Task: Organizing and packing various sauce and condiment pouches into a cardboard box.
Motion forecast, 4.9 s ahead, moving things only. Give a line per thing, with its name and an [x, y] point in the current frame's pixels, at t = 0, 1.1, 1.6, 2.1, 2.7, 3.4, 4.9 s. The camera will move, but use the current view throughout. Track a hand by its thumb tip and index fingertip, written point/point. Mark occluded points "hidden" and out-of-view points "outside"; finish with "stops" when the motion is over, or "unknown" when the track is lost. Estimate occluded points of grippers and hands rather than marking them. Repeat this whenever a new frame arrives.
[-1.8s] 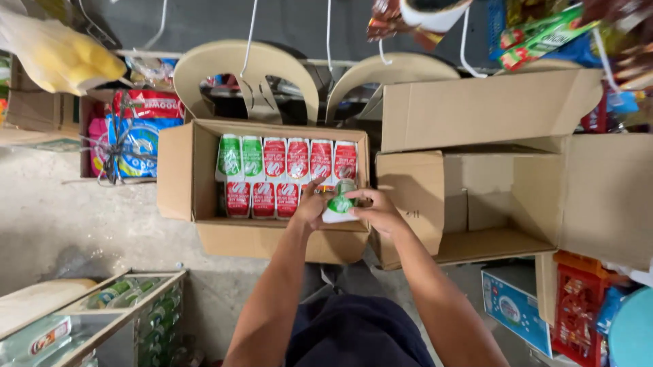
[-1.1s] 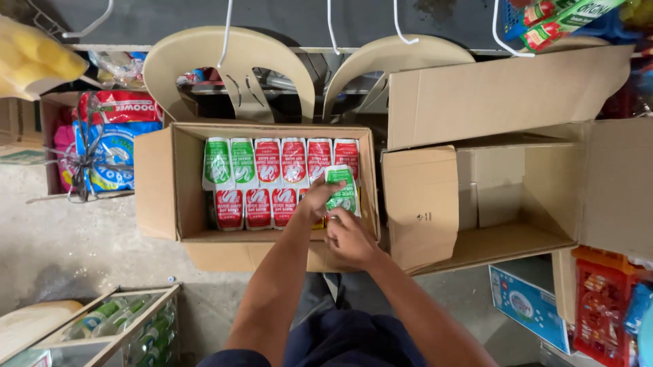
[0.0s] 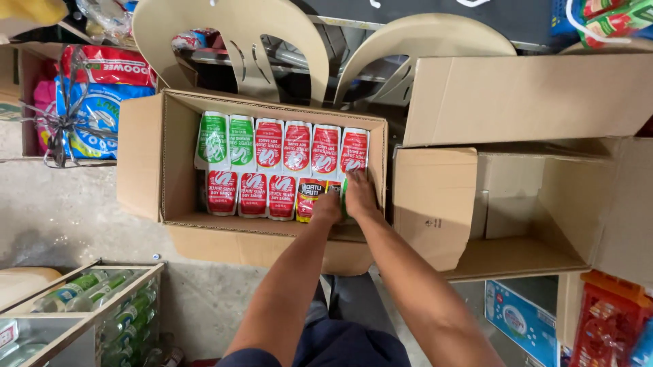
green and white Silver Swan vinegar pouch: [346, 192] [357, 191] [352, 193] [333, 214] [283, 270] stops
left hand: [337, 203]/[336, 198] [326, 206]/[325, 205] [325, 210]/[322, 209] [356, 242]/[349, 203] [29, 332]/[21, 289] unknown
right hand: [353, 187]/[350, 167] [344, 206]/[344, 198] [341, 220]/[343, 221] [358, 197]/[323, 192] [104, 333]/outside unknown

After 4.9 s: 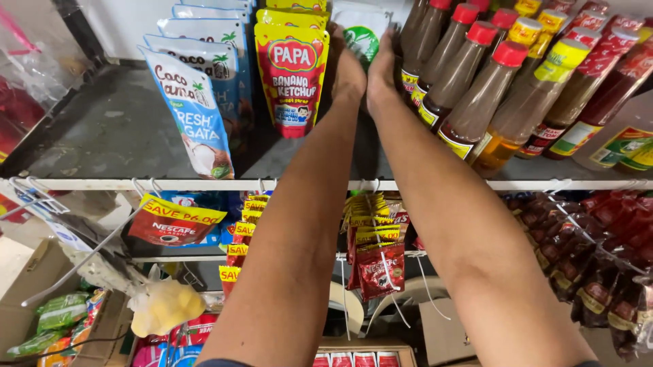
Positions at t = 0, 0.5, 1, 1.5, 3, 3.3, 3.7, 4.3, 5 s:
green and white Silver Swan vinegar pouch: [360, 41] [372, 58] [378, 96] [395, 299] outside outside outside outside outside
left hand: [342, 29]/[338, 24] [346, 43]/[355, 63] [361, 98]/[345, 87] [370, 193]/[358, 188] outside outside outside outside outside
right hand: [395, 30]/[382, 37] [407, 46]/[382, 52] [377, 109]/[371, 106] [441, 306]/[430, 279] outside outside outside outside outside

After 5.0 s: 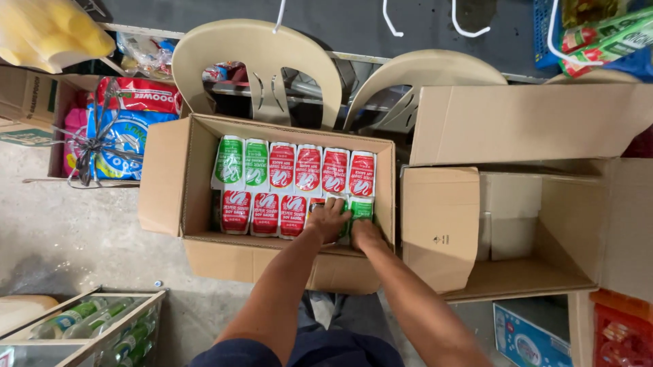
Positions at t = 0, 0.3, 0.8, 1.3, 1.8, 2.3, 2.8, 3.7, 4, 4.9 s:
green and white Silver Swan vinegar pouch: [343, 217] [336, 204] [330, 225] [320, 260] stops
left hand: [340, 224]/[348, 211] [340, 228]/[345, 214] [376, 254]/[366, 210] outside unknown
right hand: [359, 232]/[358, 229] [349, 237]/[351, 237] [352, 189]/[325, 187] outside unknown

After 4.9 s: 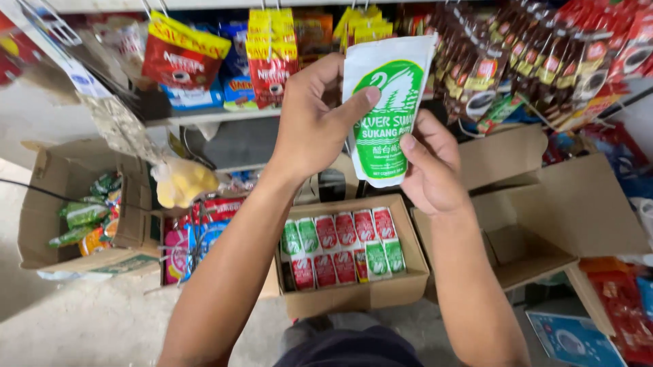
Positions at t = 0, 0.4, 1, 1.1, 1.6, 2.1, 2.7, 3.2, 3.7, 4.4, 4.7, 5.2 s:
green and white Silver Swan vinegar pouch: [387, 110] [382, 194] [377, 243] [377, 240] [371, 253] [364, 264] [365, 267] [364, 264] [361, 255] [352, 264] stops
left hand: [377, 96]/[378, 78] [347, 194]/[354, 181] [378, 226]/[382, 223] [379, 230]/[380, 224] [370, 248]/[364, 240] [365, 268]/[350, 238] [359, 266]/[359, 236] [364, 266]/[365, 234] [370, 268]/[362, 232] [456, 241]/[434, 201] [445, 212]/[432, 181] [363, 208]/[379, 131]
right hand: [402, 139]/[394, 116] [398, 219]/[392, 192] [388, 228]/[387, 209] [384, 221]/[387, 205] [370, 236]/[371, 223] [388, 255]/[382, 235] [390, 259]/[377, 234] [387, 262]/[368, 234] [388, 260]/[368, 240] [419, 205]/[384, 206] [429, 189]/[390, 192] [358, 185]/[346, 185]

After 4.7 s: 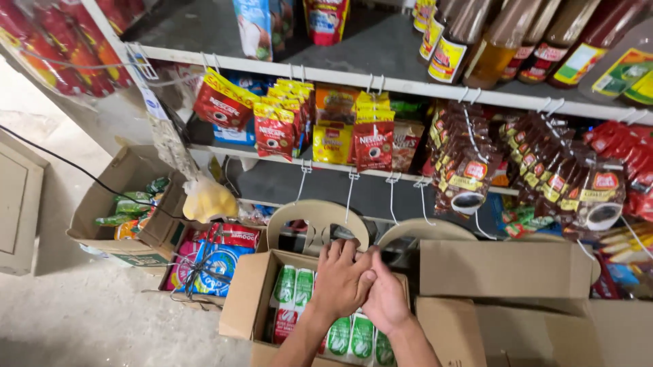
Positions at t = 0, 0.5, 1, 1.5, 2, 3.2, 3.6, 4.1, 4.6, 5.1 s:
red and yellow Papa banana ketchup pouch: [325, 19] [325, 19] [325, 19] [325, 19] [325, 19] outside outside outside [307, 150] [317, 247]
left hand: [377, 271]/[376, 245] [290, 240]/[305, 193] [203, 149]/[194, 162] [188, 141]/[188, 138] [205, 147]/[190, 89] outside outside outside [272, 133]/[279, 152] [293, 230]/[303, 245]
right hand: [378, 252]/[348, 248] [299, 228]/[294, 226] [266, 146]/[265, 171] [253, 147]/[251, 152] [206, 86]/[172, 80] [344, 15]/[352, 2] [347, 20]/[353, 11] [338, 23]/[351, 1] [318, 179]/[320, 163] [316, 264]/[320, 255]

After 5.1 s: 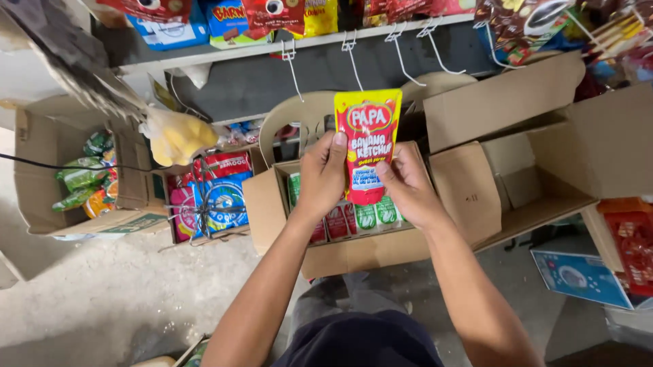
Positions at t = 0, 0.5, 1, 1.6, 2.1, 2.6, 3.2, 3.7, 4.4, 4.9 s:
red and yellow Papa banana ketchup pouch: [368, 146] [354, 171] [352, 192] [346, 191] [352, 195] [345, 198] [342, 208] stops
left hand: [343, 135]/[354, 148] [340, 167]/[343, 165] [338, 187]/[343, 189] [306, 182]/[336, 184] [344, 190]/[345, 187] [337, 199]/[334, 188] [338, 220]/[327, 207] [340, 211]/[339, 192] [334, 224]/[315, 213] [331, 225]/[321, 220]
right hand: [377, 165]/[374, 154] [361, 185]/[361, 177] [359, 200]/[356, 198] [359, 200]/[356, 187] [350, 180]/[356, 169] [351, 196]/[352, 186] [358, 222]/[357, 215] [365, 210]/[361, 187] [358, 228]/[355, 223] [359, 236]/[360, 238]

